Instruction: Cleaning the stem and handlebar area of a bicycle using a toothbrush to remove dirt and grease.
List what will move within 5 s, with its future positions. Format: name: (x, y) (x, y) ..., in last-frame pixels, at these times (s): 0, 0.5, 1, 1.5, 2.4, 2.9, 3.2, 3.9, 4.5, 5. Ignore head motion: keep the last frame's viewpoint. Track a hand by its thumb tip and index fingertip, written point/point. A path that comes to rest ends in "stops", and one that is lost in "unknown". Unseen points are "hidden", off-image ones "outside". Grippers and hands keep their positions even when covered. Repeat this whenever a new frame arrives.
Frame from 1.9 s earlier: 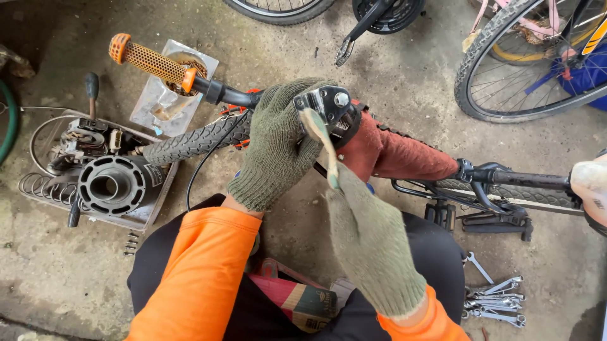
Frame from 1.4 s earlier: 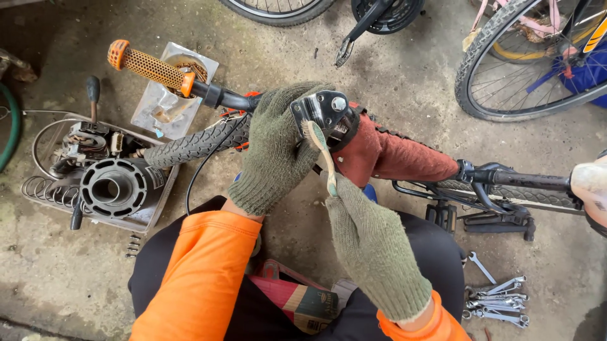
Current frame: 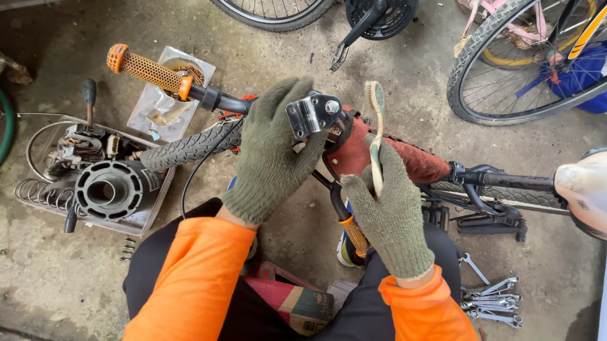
cream and green toothbrush: (379, 134) (385, 129) (362, 137) (369, 163) (339, 141) (333, 135) (337, 139) (346, 139) (347, 140) (350, 148)
left hand: (327, 139)/(315, 88) (341, 191)/(346, 162) (321, 169)/(328, 162) (327, 204)/(363, 179) (313, 152)/(299, 94) (342, 142)/(307, 88) (332, 133)/(306, 87) (319, 138)/(308, 94) (300, 123)/(310, 90) (305, 124)/(311, 91)
right hand: (351, 183)/(371, 144) (348, 184)/(381, 139) (331, 180)/(353, 142) (343, 191)/(348, 166) (336, 187)/(343, 149) (335, 191)/(340, 148) (327, 195)/(335, 152) (344, 187)/(345, 154) (342, 198)/(343, 156) (344, 196)/(349, 164)

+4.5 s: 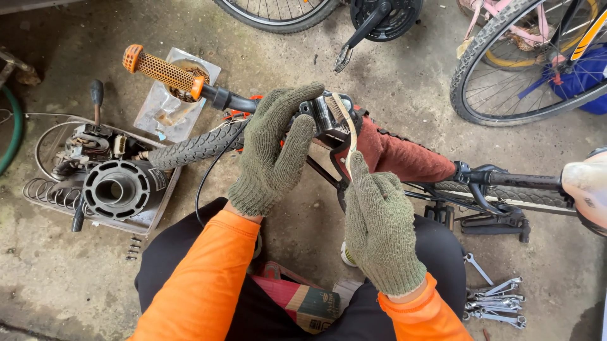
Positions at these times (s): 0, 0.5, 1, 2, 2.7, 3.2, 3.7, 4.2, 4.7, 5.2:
cream and green toothbrush: (353, 139) (356, 147) (349, 152) (333, 156) (338, 154) (343, 138) (329, 147) (332, 149) (319, 157) (355, 128)
left hand: (307, 122)/(317, 89) (311, 123)/(318, 90) (310, 123)/(318, 91) (305, 119)/(317, 106) (290, 112)/(315, 108) (299, 113)/(316, 107) (296, 109)/(316, 111) (293, 108)/(314, 108) (299, 114)/(316, 107) (303, 109)/(319, 105)
right hand: (347, 197)/(349, 155) (350, 195)/(354, 164) (345, 201)/(349, 167) (334, 208)/(337, 172) (338, 205)/(337, 175) (344, 180)/(344, 154) (331, 199)/(336, 163) (329, 209)/(332, 170) (321, 212)/(321, 183) (345, 177)/(356, 146)

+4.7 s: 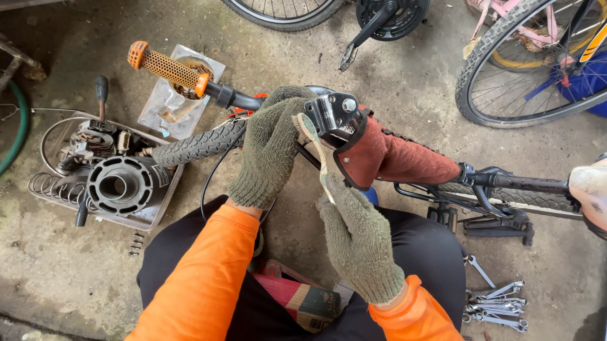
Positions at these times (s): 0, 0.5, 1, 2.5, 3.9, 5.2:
cream and green toothbrush: (322, 157) (359, 128) (351, 128) (346, 141) (343, 151) (362, 138)
left hand: (303, 113)/(320, 107) (307, 109)/(322, 105) (305, 108)/(321, 101) (322, 120)/(316, 89) (318, 129)/(320, 85) (324, 131)/(332, 89)
right hand: (323, 212)/(324, 183) (347, 177)/(359, 146) (347, 183)/(351, 154) (348, 186)/(353, 155) (333, 196)/(339, 158) (344, 194)/(355, 156)

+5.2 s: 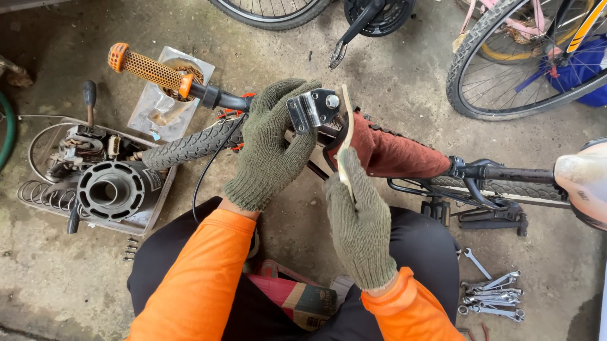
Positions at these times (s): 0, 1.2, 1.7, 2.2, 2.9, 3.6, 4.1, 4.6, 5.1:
cream and green toothbrush: (349, 136) (335, 124) (343, 128) (342, 134) (325, 120) (323, 137) (317, 135) (312, 135) (310, 136)
left hand: (310, 130)/(316, 87) (318, 128)/(309, 92) (310, 113)/(302, 80) (310, 130)/(311, 88) (314, 128)/(309, 90) (315, 125)/(309, 87) (322, 134)/(308, 88) (315, 127)/(311, 85) (317, 127)/(312, 83)
right hand: (333, 193)/(343, 154) (331, 175)/(336, 138) (337, 183)/(342, 147) (331, 189)/(340, 153) (329, 177)/(326, 141) (324, 197)/(324, 161) (316, 197)/(319, 159) (311, 198)/(311, 160) (308, 197)/(307, 158)

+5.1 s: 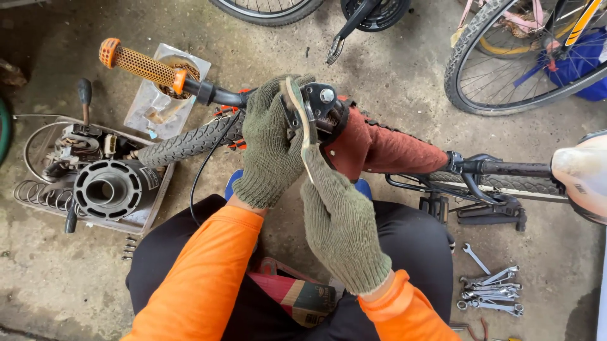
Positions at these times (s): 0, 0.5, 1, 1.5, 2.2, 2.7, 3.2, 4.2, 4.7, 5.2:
cream and green toothbrush: (306, 131) (306, 133) (302, 134) (302, 133) (311, 149) (321, 124) (328, 121) (337, 121) (338, 124) (337, 133)
left hand: (314, 121)/(307, 77) (312, 121)/(310, 80) (315, 124)/(310, 81) (313, 120)/(310, 80) (318, 127)/(314, 81) (323, 107)/(290, 70) (317, 125)/(307, 86) (321, 120)/(313, 84) (320, 119)/(308, 82) (314, 126)/(310, 83)
right hand: (305, 193)/(303, 153) (308, 196)/(306, 154) (306, 195)/(304, 154) (307, 191)/(304, 149) (319, 204)/(314, 174) (316, 179)/(321, 146) (333, 175)/(332, 141) (341, 170)/(343, 141) (342, 170)/(345, 139) (336, 189)/(337, 154)

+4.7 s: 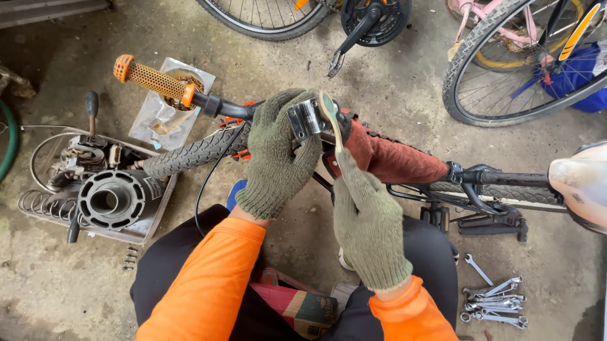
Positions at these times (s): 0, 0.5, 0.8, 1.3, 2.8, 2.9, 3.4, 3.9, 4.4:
cream and green toothbrush: (338, 135) (336, 144) (330, 139) (330, 132) (330, 154) (335, 153) (335, 152) (337, 149) (334, 134)
left hand: (320, 130)/(308, 95) (315, 137)/(310, 96) (312, 137)/(306, 97) (313, 134)/(309, 95) (315, 137)/(310, 98) (315, 137)/(310, 96) (332, 140)/(314, 95) (322, 135)/(311, 97) (312, 136)/(307, 98)
right hand: (342, 179)/(344, 150) (336, 198)/(336, 164) (331, 193)/(333, 158) (333, 187)/(333, 150) (335, 206)/(333, 173) (336, 204)/(335, 171) (337, 196)/(338, 163) (339, 190)/(349, 158) (335, 185)/(336, 151)

